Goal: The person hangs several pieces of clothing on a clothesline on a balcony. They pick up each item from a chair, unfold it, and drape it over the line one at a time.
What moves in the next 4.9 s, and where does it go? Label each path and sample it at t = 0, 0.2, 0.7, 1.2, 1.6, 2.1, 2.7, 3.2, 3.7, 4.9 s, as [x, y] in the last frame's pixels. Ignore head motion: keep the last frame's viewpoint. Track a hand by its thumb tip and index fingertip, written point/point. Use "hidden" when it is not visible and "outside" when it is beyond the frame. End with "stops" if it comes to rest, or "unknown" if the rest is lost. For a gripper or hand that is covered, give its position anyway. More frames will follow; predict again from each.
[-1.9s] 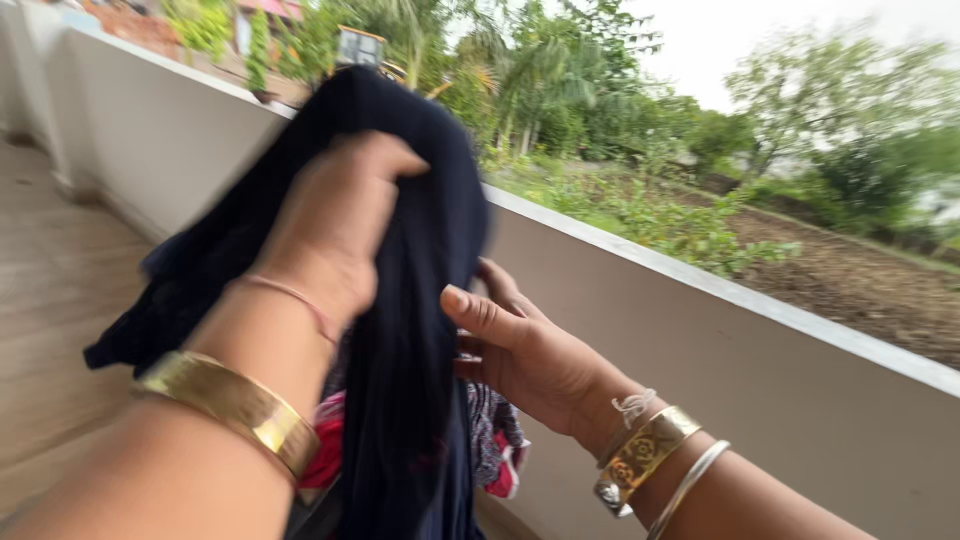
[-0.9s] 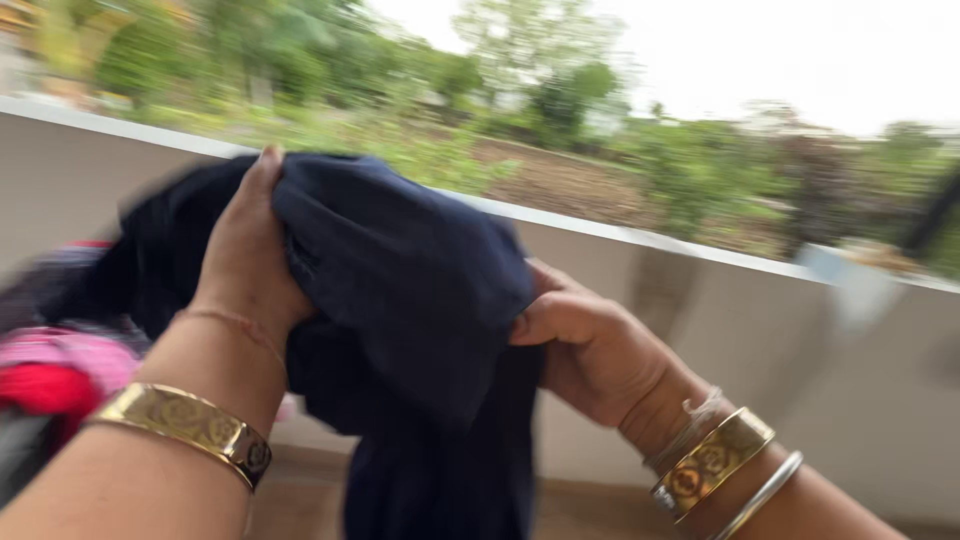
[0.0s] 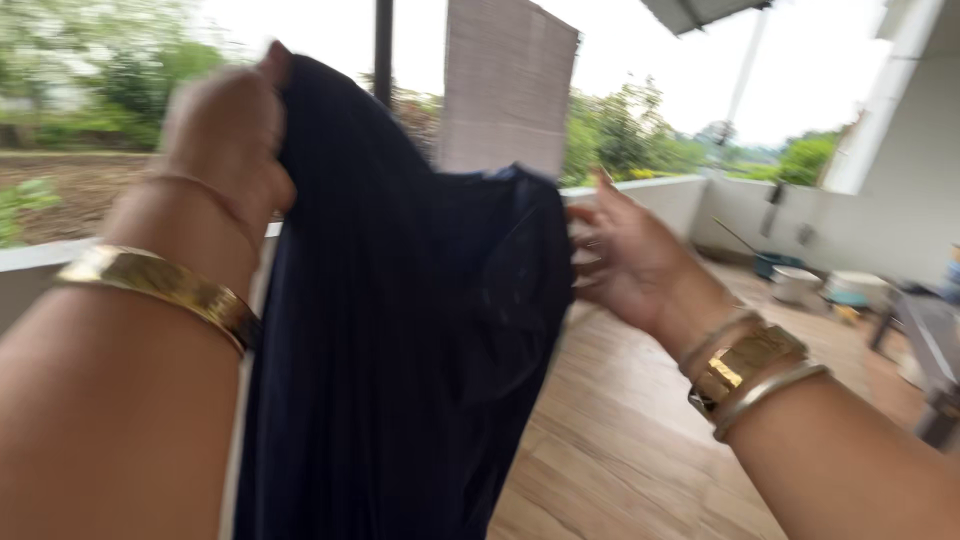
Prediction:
navy blue t-shirt: [405, 315] [481, 304] [661, 247] [652, 228] [666, 196] [641, 185] [624, 154] [569, 194] [562, 222] [587, 194]
left hand: [310, 60]/[302, 103] [468, 4]/[462, 17] [644, 217]/[626, 213] [563, 131]/[543, 126] [671, 213]/[652, 202] [633, 145]/[629, 146] [596, 117]/[592, 115] [514, 165]/[507, 182] [526, 187]/[519, 198] [540, 187]/[532, 191]
right hand: [594, 186]/[540, 217] [489, 254]/[517, 244] [720, 131]/[720, 113] [739, 153]/[734, 146] [696, 132]/[695, 119] [643, 220]/[639, 228] [659, 123]/[649, 116] [589, 142]/[585, 143] [595, 195]/[592, 197] [602, 143]/[600, 144]

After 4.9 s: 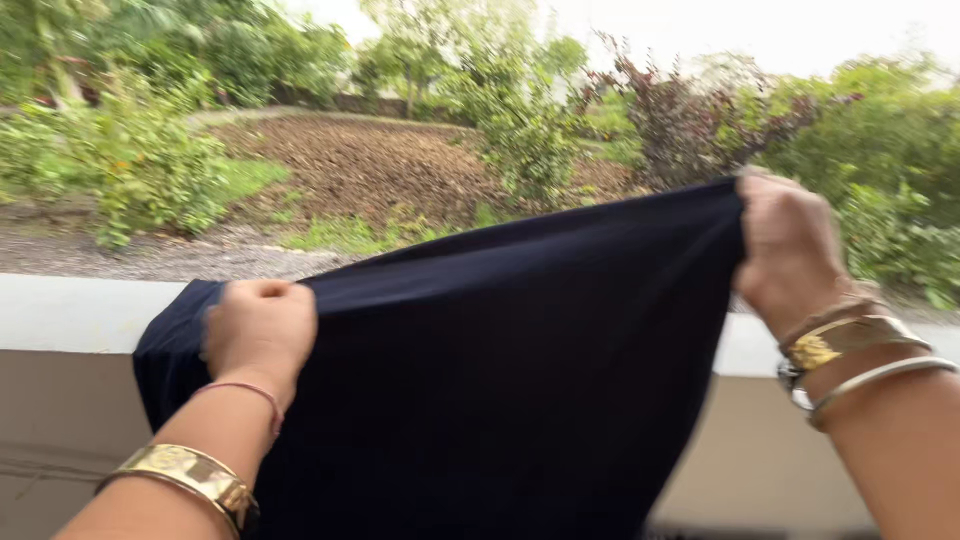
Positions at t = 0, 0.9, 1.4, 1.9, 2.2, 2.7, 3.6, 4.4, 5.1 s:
navy blue t-shirt: [480, 368] [433, 400] [368, 402] [387, 389] [405, 406] [404, 402] [487, 404] [405, 402] [395, 401]
left hand: [293, 287]/[283, 290] [110, 379]/[131, 387] [90, 244]/[123, 265] [140, 312]/[127, 314] [170, 286]/[153, 263] [271, 297]/[273, 301] [93, 379]/[97, 414] unknown
right hand: [751, 170]/[734, 174] [480, 295]/[472, 287] [396, 357]/[395, 338] [552, 303]/[549, 296] [708, 350]/[715, 348] [721, 284]/[738, 297] [756, 326]/[747, 319] [700, 292]/[703, 286] [615, 286]/[612, 260]

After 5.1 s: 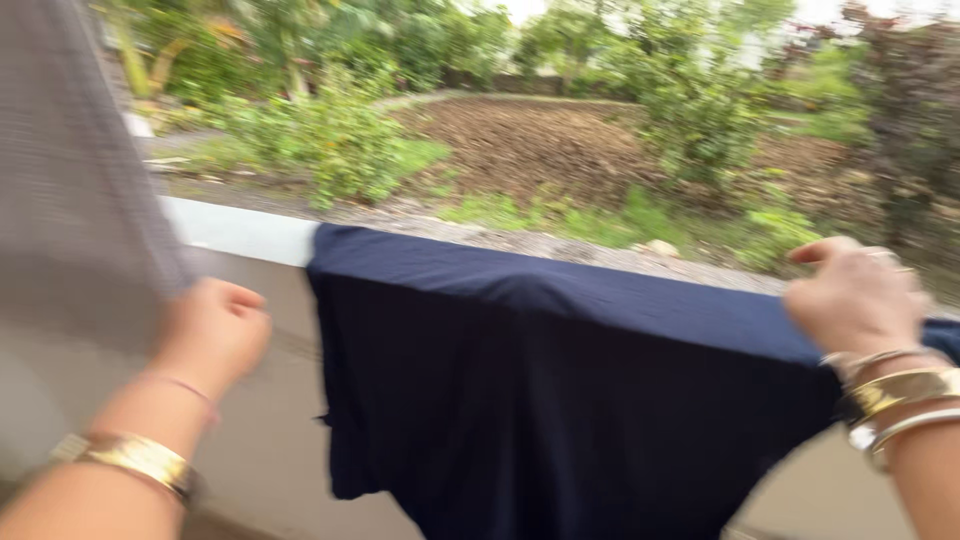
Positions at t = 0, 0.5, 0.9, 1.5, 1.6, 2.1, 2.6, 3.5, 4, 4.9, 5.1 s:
left hand: [248, 309]/[250, 301] [71, 350]/[64, 325] outside outside outside outside outside outside outside outside outside
right hand: [803, 290]/[802, 260] [337, 308]/[350, 284] [46, 322]/[84, 296] outside outside outside outside outside outside outside outside

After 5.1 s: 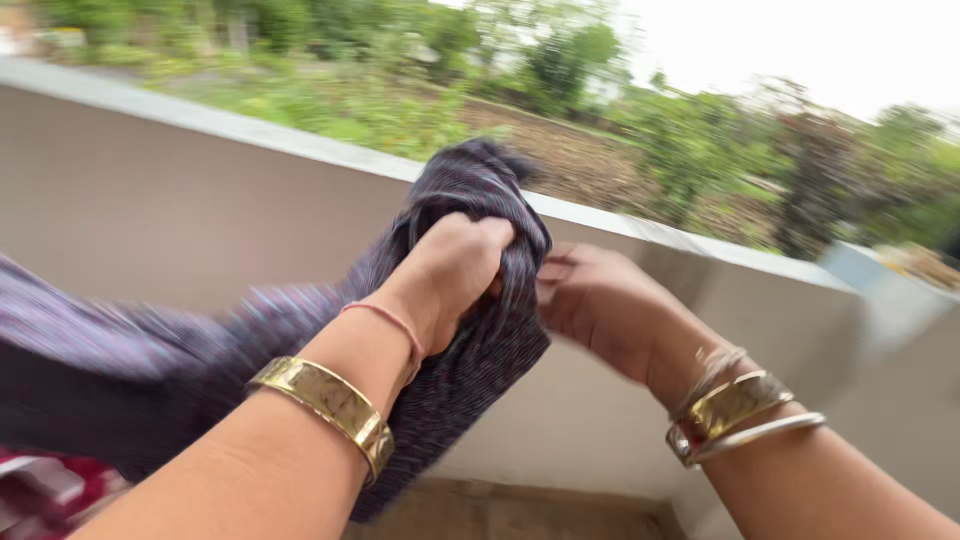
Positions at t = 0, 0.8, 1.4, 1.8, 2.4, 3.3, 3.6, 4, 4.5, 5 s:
purple patterned shorts: [405, 337] outside outside outside outside outside outside outside outside outside
left hand: [498, 235]/[497, 272] [870, 437]/[867, 393] outside outside outside outside outside outside outside outside
right hand: [540, 276]/[519, 258] [953, 367]/[897, 373] outside outside outside outside outside outside outside outside

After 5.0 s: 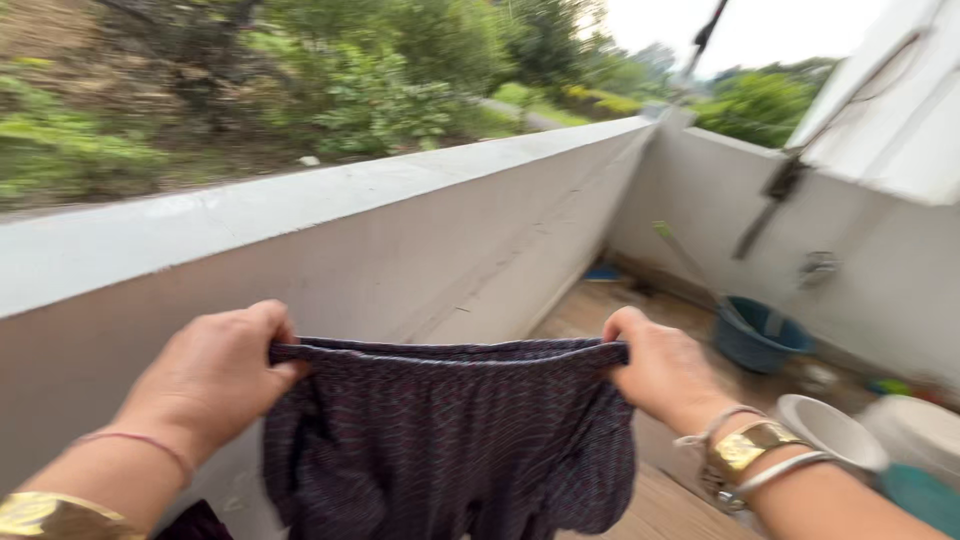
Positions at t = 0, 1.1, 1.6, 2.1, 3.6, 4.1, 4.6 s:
purple patterned shorts: [450, 435] [411, 367] [400, 374] [419, 430] [380, 474] [382, 452] [357, 443]
left hand: [301, 361]/[279, 341] [287, 382]/[254, 367] [259, 382]/[219, 386] [308, 436]/[256, 447] [176, 533]/outside [162, 538]/outside [212, 512]/[186, 518]
right hand: [614, 373]/[614, 343] [488, 280]/[487, 299] [465, 296]/[468, 281] [462, 348]/[470, 335] [514, 276]/[510, 283] [499, 322]/[498, 331] [519, 297]/[518, 301]

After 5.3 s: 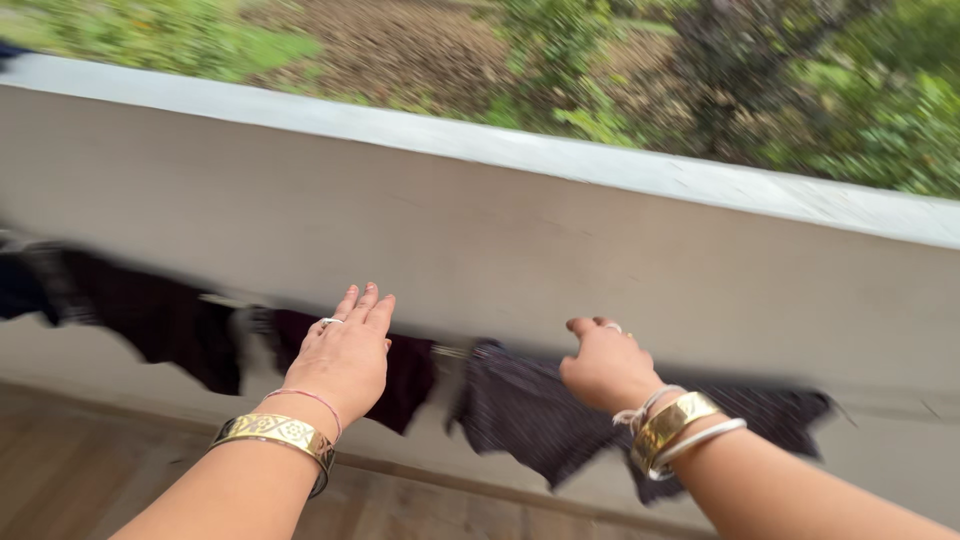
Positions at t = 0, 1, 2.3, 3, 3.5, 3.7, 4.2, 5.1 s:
left hand: [379, 340]/[382, 300] outside outside outside outside outside outside outside
right hand: [576, 362]/[575, 323] outside outside outside outside outside outside outside

